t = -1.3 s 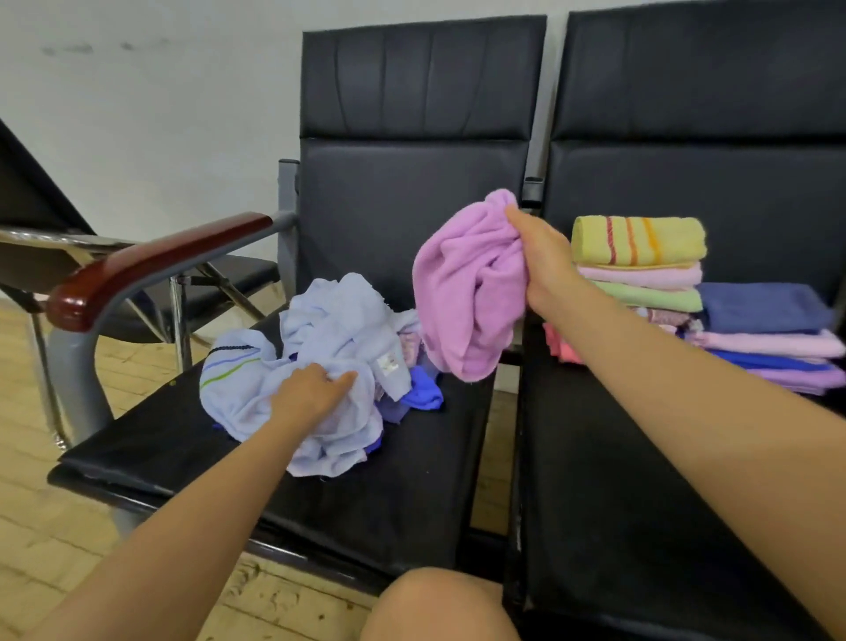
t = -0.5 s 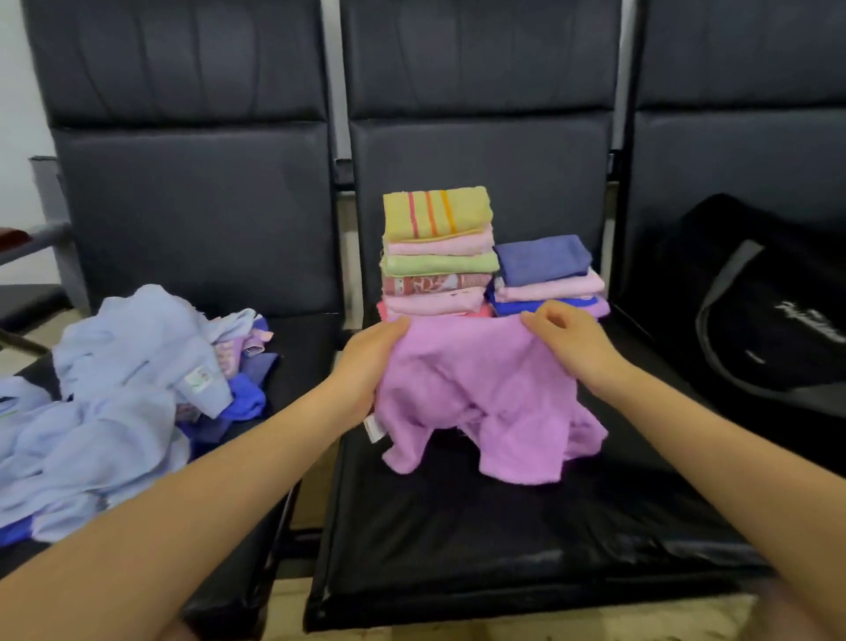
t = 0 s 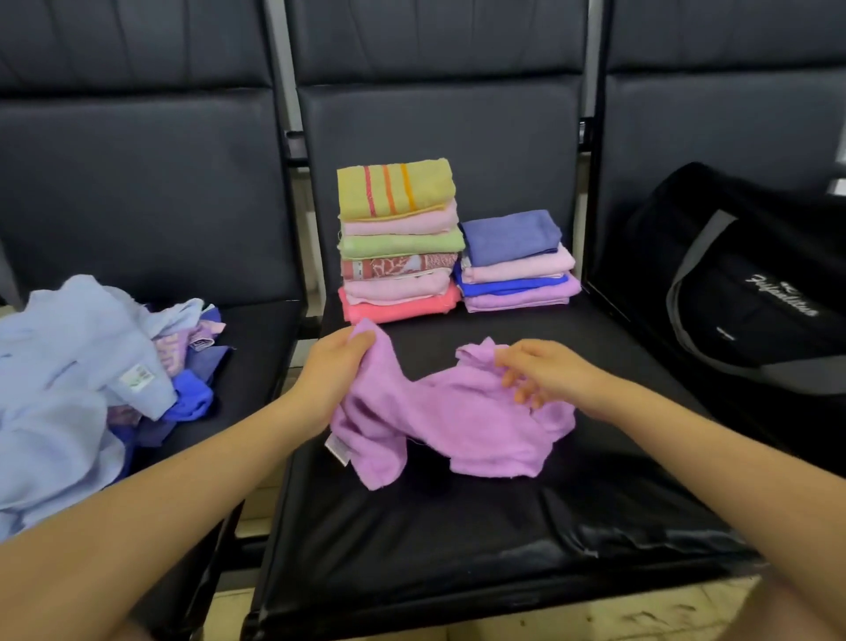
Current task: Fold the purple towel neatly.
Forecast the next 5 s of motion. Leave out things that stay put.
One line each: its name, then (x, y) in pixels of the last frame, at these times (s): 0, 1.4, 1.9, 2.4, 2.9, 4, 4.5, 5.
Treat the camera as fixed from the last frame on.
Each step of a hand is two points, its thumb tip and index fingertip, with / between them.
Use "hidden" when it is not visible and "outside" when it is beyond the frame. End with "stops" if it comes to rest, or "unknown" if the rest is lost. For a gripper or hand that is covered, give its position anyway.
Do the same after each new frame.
purple towel: (443, 412) (478, 362) (468, 386) (466, 380) (504, 371) (479, 383) (472, 385) (491, 386)
left hand: (368, 334)/(382, 349) (397, 295)/(383, 292) (408, 389)/(409, 387) (424, 397)/(431, 407) (453, 374)/(437, 390) (386, 318)/(395, 320) (450, 411)/(418, 432) (453, 369)/(458, 375)
right hand: (494, 351)/(497, 372) (532, 252)/(537, 231) (504, 380)/(537, 392) (492, 427)/(516, 426) (608, 312)/(586, 317) (550, 325)/(542, 331) (541, 407)/(568, 410) (569, 323)/(547, 352)

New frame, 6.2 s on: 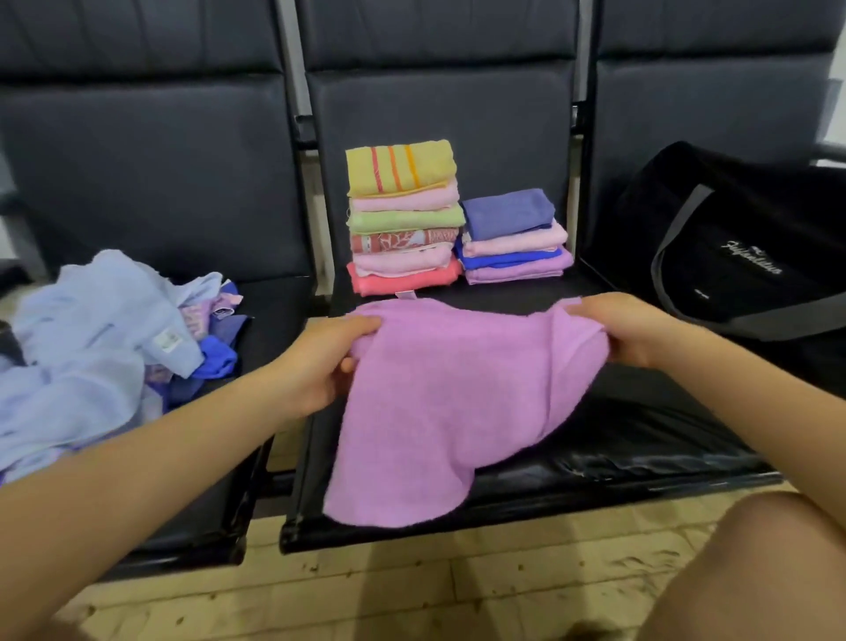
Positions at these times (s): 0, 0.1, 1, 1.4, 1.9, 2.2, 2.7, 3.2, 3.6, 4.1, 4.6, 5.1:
purple towel: (449, 390) (450, 420) (452, 414) (463, 404) (454, 417) (459, 383) (441, 373) (455, 377) (451, 368) (455, 366) (468, 353) (465, 364)
left hand: (383, 324)/(388, 333) (373, 363)/(366, 369) (393, 299)/(376, 308) (376, 287)/(388, 279) (424, 312)/(428, 307) (520, 445)/(476, 434) (451, 399)/(432, 413) (409, 391)/(420, 393) (476, 448)/(469, 421) (459, 374)/(435, 398) (389, 328)/(384, 344) (412, 340)/(405, 355)
right hand: (560, 319)/(552, 319) (561, 361)/(579, 363) (530, 334)/(542, 343) (564, 297)/(560, 300) (520, 308)/(528, 286) (510, 341)/(553, 367) (521, 374)/(517, 373) (558, 366)/(558, 374) (511, 444)/(509, 427) (499, 375)/(515, 388) (579, 295)/(584, 313) (528, 349)/(538, 362)

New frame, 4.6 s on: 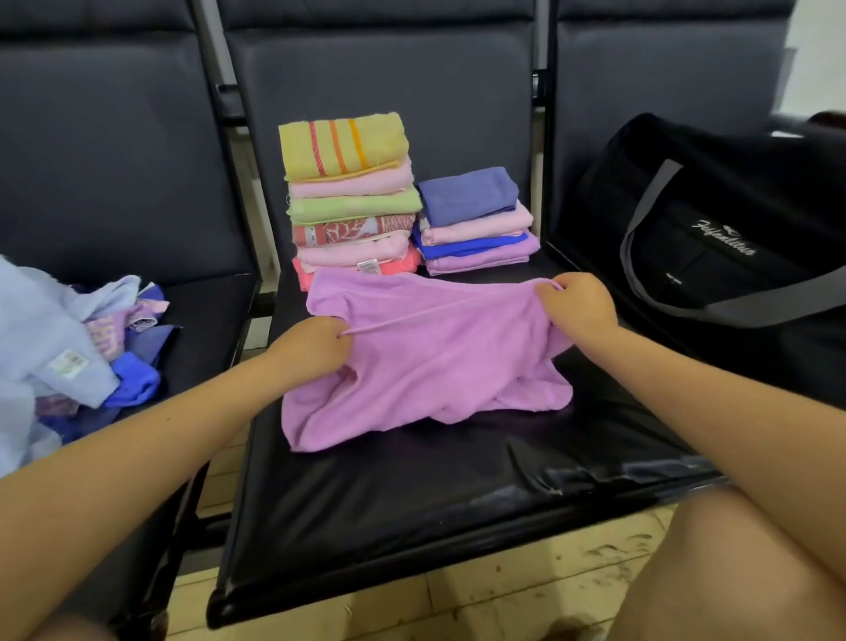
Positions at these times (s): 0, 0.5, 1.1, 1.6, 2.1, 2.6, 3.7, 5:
purple towel: (430, 357) (427, 369) (442, 403) (441, 394) (431, 399) (434, 400) (434, 401) (446, 255)
left hand: (340, 334)/(333, 354) (367, 347)/(360, 364) (362, 312)/(361, 339) (331, 301)/(334, 313) (341, 292)/(344, 303) (372, 329)/(351, 313) (337, 331)/(323, 343) (239, 121)/(276, 124)
right hand: (548, 287)/(554, 307) (495, 348)/(507, 361) (545, 326)/(554, 346) (532, 325)/(530, 331) (534, 338)/(532, 341) (536, 353)/(543, 343) (532, 352)/(543, 342) (585, 82)/(573, 95)

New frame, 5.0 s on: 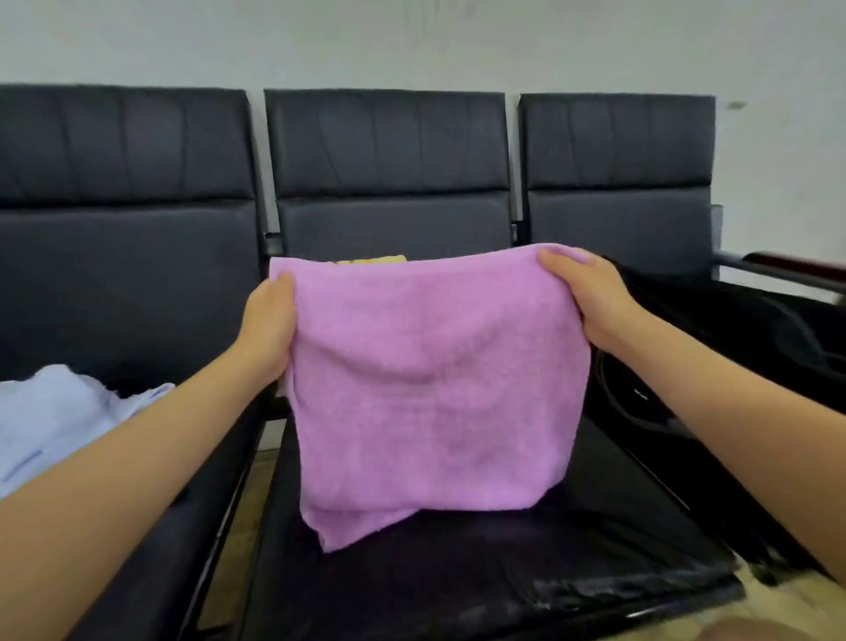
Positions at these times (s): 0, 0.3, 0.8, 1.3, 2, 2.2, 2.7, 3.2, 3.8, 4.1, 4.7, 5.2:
purple towel: (436, 383) (418, 358) (436, 534) (416, 523) (425, 521) (425, 521) (407, 502) (405, 502) (398, 506) (401, 495) (418, 464) (422, 458)
left hand: (290, 280)/(315, 281) (274, 209)/(300, 211) (306, 392)/(310, 407) (302, 400)/(308, 404) (382, 470)/(395, 465) (393, 515)/(397, 520) (294, 572)/(275, 591) (295, 570)/(267, 604) (275, 627)/(263, 625) (358, 586)/(348, 593) (329, 430)/(343, 430) (345, 432)/(307, 461)
right hand: (537, 257)/(531, 262) (531, 186)/(522, 188) (533, 390)/(516, 383) (505, 393)/(491, 391) (450, 416)/(441, 408) (433, 482)/(430, 496) outside/(353, 584) outside/(347, 584) (389, 602)/(387, 594) (402, 600)/(405, 591) (532, 451)/(525, 464) (544, 386)/(533, 387)

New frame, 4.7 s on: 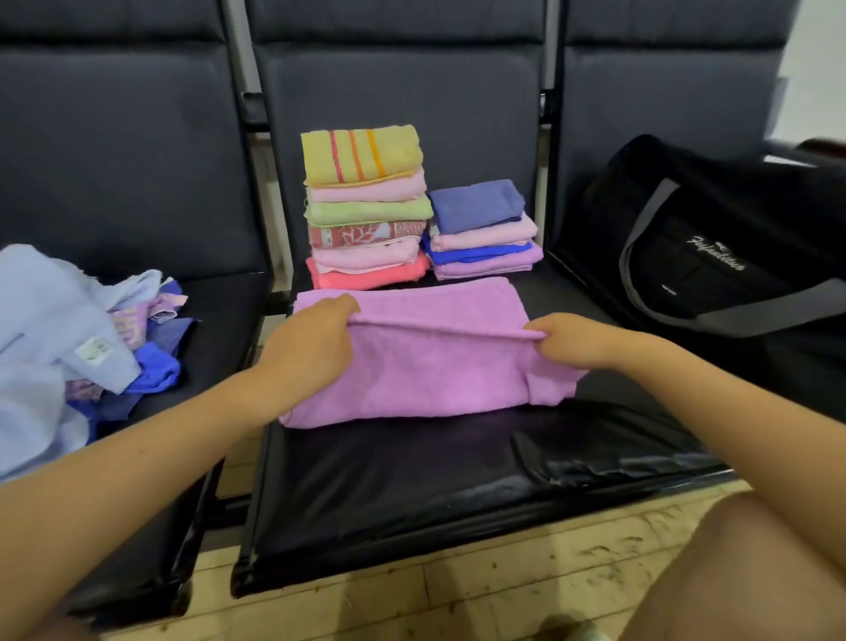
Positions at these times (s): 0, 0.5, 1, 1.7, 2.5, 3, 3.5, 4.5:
purple towel: (430, 354) (435, 348) (442, 383) (439, 356) (436, 360) (397, 361) (397, 360) (427, 383)
left hand: (334, 318)/(349, 318) (352, 320)/(312, 348) (369, 372)/(335, 394) (332, 288)/(337, 298) (346, 353)/(339, 328) (328, 351)/(333, 334) (335, 350)/(341, 337) (368, 329)/(381, 356)
right hand: (549, 344)/(541, 356) (573, 275)/(560, 276) (546, 332)/(549, 357) (542, 286)/(547, 309) (507, 343)/(527, 339) (437, 298)/(436, 300) (465, 328)/(466, 321) (416, 339)/(406, 353)

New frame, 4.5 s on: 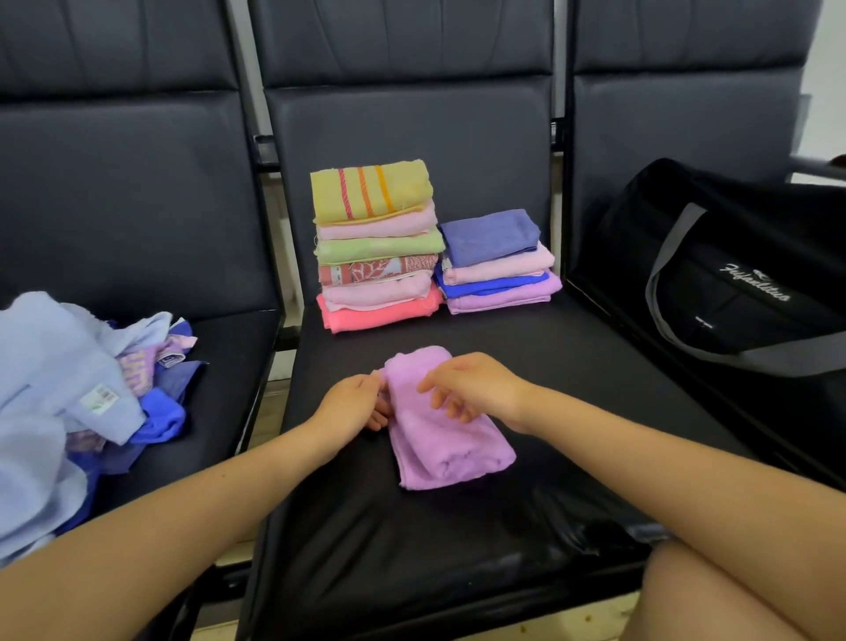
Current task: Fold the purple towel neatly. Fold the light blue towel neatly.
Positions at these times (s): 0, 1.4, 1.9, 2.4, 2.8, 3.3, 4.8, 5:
purple towel: (443, 430) (422, 377) (477, 247) (482, 224) (489, 221) stops
light blue towel with white tag: (55, 363) (55, 363) (55, 363) (55, 363) (55, 363) (55, 363) (78, 259) (186, 296)
left hand: (379, 371)/(393, 399) (399, 326)/(413, 339) (448, 237)/(449, 240) (470, 228)/(477, 268) (407, 289)/(415, 307) outside/(23, 432) outside (53, 278)/(119, 301)
right hand: (430, 382)/(420, 399) (431, 359)/(425, 358) (513, 273)/(514, 261) (518, 219)/(529, 226) (489, 230)/(489, 242) (166, 403)/(170, 425) (13, 145)/(35, 185) (103, 172)/(143, 209)

